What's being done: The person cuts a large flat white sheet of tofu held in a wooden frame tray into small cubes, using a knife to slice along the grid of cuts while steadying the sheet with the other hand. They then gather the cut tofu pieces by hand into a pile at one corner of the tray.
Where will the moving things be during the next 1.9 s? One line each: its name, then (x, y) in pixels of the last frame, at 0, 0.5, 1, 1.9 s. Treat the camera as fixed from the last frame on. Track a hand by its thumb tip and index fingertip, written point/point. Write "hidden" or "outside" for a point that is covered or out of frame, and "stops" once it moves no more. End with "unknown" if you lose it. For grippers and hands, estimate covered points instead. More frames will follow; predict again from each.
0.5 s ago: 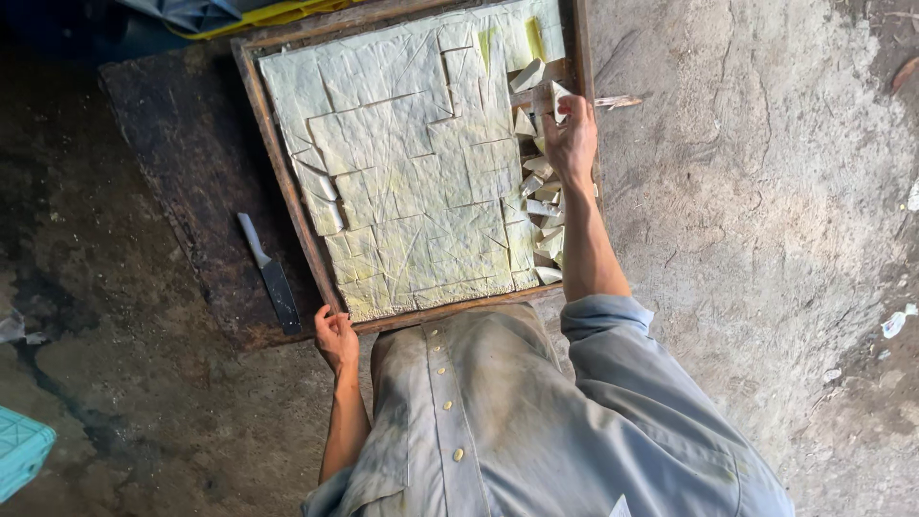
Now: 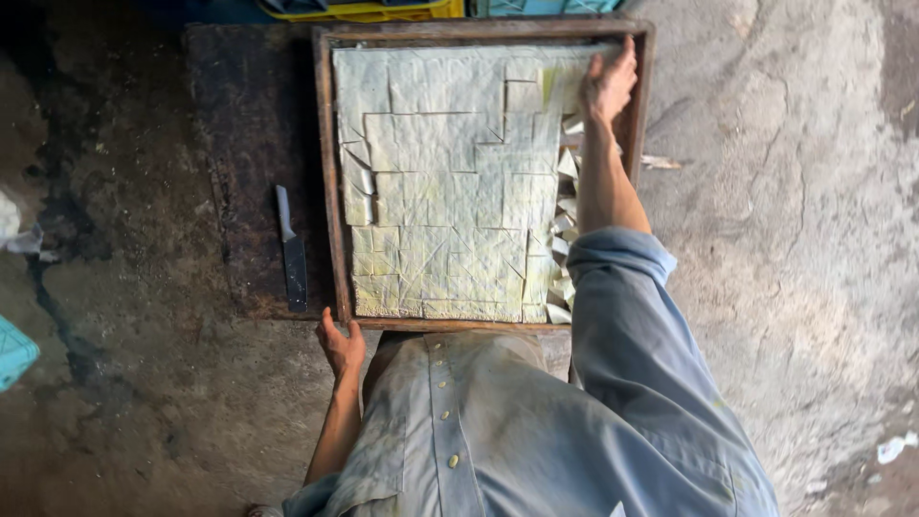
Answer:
white tofu offcut piece: (595, 63) (592, 57) (633, 73) (617, 149)
left hand: (350, 318)/(325, 304) (366, 319)/(334, 305) stops
right hand: (593, 37)/(639, 11) (575, 70)/(579, 56) (614, 78)/(617, 76) (617, 146)/(626, 121)

